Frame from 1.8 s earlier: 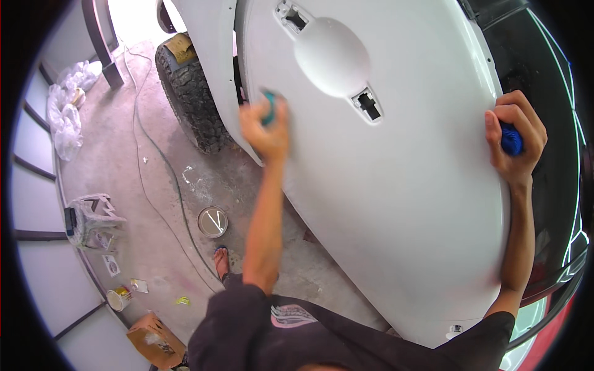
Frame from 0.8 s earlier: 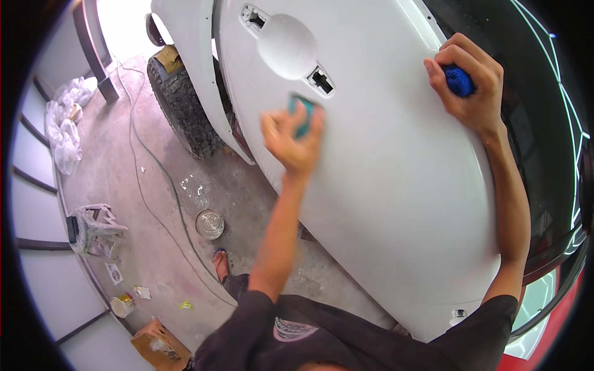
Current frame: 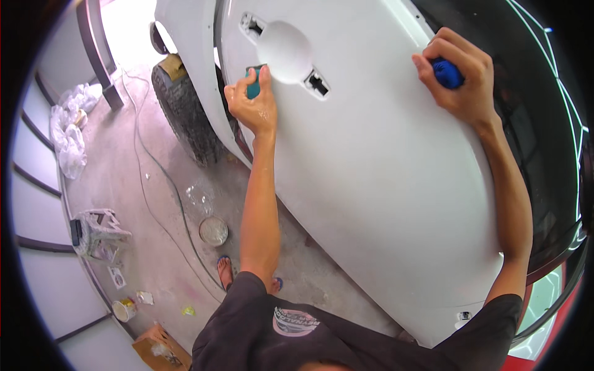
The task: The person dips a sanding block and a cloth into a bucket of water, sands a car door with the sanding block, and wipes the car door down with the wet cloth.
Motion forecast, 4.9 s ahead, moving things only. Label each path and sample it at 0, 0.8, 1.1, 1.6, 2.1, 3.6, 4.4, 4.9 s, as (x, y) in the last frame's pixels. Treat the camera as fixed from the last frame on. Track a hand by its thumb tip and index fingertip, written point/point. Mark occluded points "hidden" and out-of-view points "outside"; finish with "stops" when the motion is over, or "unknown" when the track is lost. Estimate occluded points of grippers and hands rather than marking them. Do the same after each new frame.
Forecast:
teal sanding block: (254, 82) (237, 73) (294, 129) (269, 105) (227, 77) (328, 197) (323, 155) (366, 211)
blue cloth: (446, 73) (450, 80) (453, 88) (455, 88) (455, 84) (441, 74) hidden hidden
left hand: (276, 80)/(264, 87) (247, 64)/(238, 71) (308, 123)/(292, 122) (281, 98)/(266, 97) (237, 69)/(232, 76) (328, 178)/(314, 180) (343, 151)/(324, 152) (381, 205)/(364, 205)
right hand: (416, 61)/(430, 61) (419, 65)/(434, 69) (427, 73)/(439, 76) (428, 67)/(440, 72) (426, 67)/(437, 71) (415, 64)/(429, 69) (418, 63)/(429, 72) (423, 46)/(430, 41)

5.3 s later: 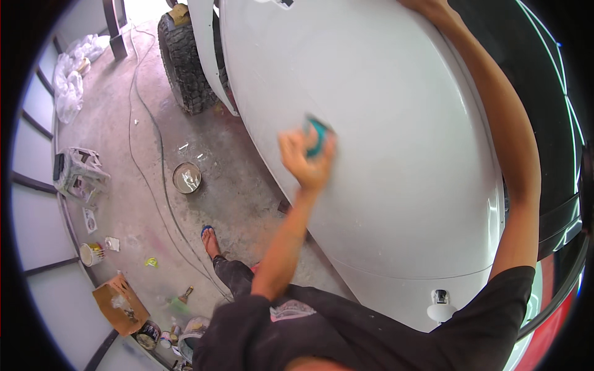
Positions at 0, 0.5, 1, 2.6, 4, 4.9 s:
teal sanding block: (316, 136) (322, 153) (345, 173) (294, 58) (373, 163) (367, 170)
left hand: (323, 125)/(305, 128) (331, 138)/(312, 140) (349, 149)/(329, 149) (332, 71)/(303, 71) (385, 148)/(361, 139) (379, 155)/(357, 143)

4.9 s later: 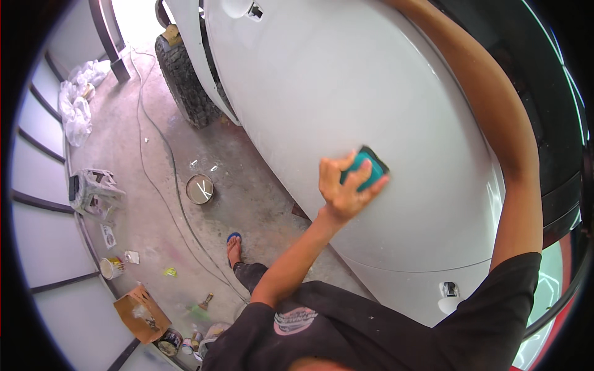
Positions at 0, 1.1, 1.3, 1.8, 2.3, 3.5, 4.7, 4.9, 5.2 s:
teal sanding block: (366, 169) (265, 54) (381, 178) (353, 169) (352, 167) (299, 121) (289, 100) (355, 186) (309, 112)
left hand: (376, 153)/(353, 143) (304, 61)/(282, 65) (382, 161)/(365, 153) (366, 158)/(344, 151) (345, 154)/(329, 154) (301, 102)/(286, 107) (317, 111)/(298, 117) (368, 173)/(349, 171) (335, 117)/(314, 118)

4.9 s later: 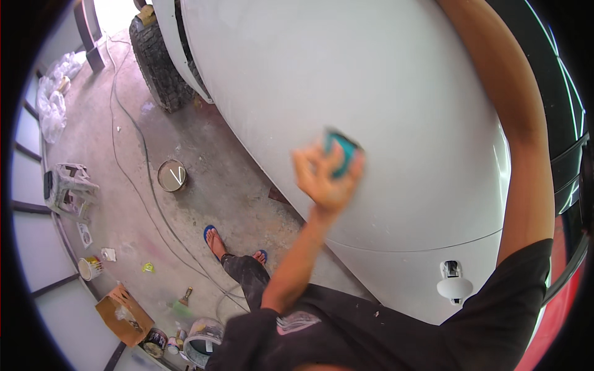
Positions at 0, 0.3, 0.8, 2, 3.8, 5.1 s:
teal sanding block: (341, 154) (286, 71) (288, 91) (267, 40) (365, 180) (329, 133)
left hand: (356, 139)/(333, 137) (316, 76)/(292, 78) (309, 76)/(288, 81) (289, 31)/(267, 43) (383, 173)/(359, 174) (357, 139)/(331, 142)

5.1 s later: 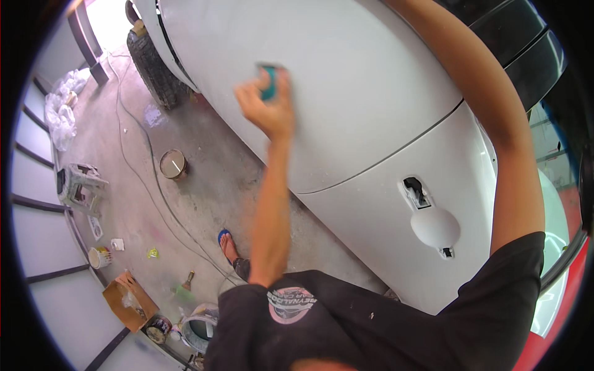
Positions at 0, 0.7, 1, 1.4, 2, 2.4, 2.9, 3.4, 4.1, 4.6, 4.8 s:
teal sanding block: (269, 82) (317, 109) (267, 68) (209, 34) (250, 61) (188, 30) (191, 32) (191, 38) (142, 132) (178, 193) (197, 202)
blue cloth: hidden outside outside outside outside outside outside (385, 3) (192, 100) (185, 185) (201, 195)
left hand: (293, 82)/(274, 90) (326, 96)/(306, 94) (283, 62)/(265, 64) (232, 27)/(221, 37) (252, 46)/(239, 53) (202, 24)/(195, 33) (197, 25)/(191, 33) (192, 30)/(188, 35) (137, 118)/(150, 120) (175, 182)/(176, 186) (197, 193)/(197, 199)
right hand: outside outside outside outside outside outside outside (369, 1)/outside (184, 101)/(189, 97) (178, 180)/(185, 176) (195, 187)/(202, 187)

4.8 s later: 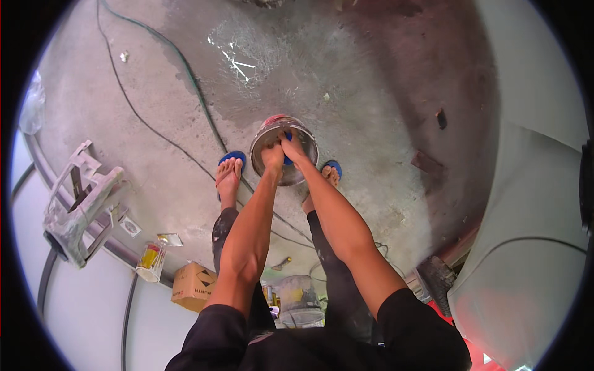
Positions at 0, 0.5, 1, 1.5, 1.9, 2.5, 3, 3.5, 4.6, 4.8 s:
teal sanding block: (276, 151) (263, 150) (113, 170) (97, 120) (55, 179) hidden hidden hidden (82, 60) (68, 67)
blue cloth: (288, 147) (282, 152) (506, 352) hidden (502, 357) hidden hidden hidden hidden hidden
left hand: (277, 138)/(274, 142) (270, 136)/(276, 141) (115, 134)/(124, 151) (119, 75)/(118, 106) (65, 133)/(71, 159) unknown
right hand: (278, 132)/(285, 125) (294, 135)/(284, 137) (507, 356)/(517, 340) unknown

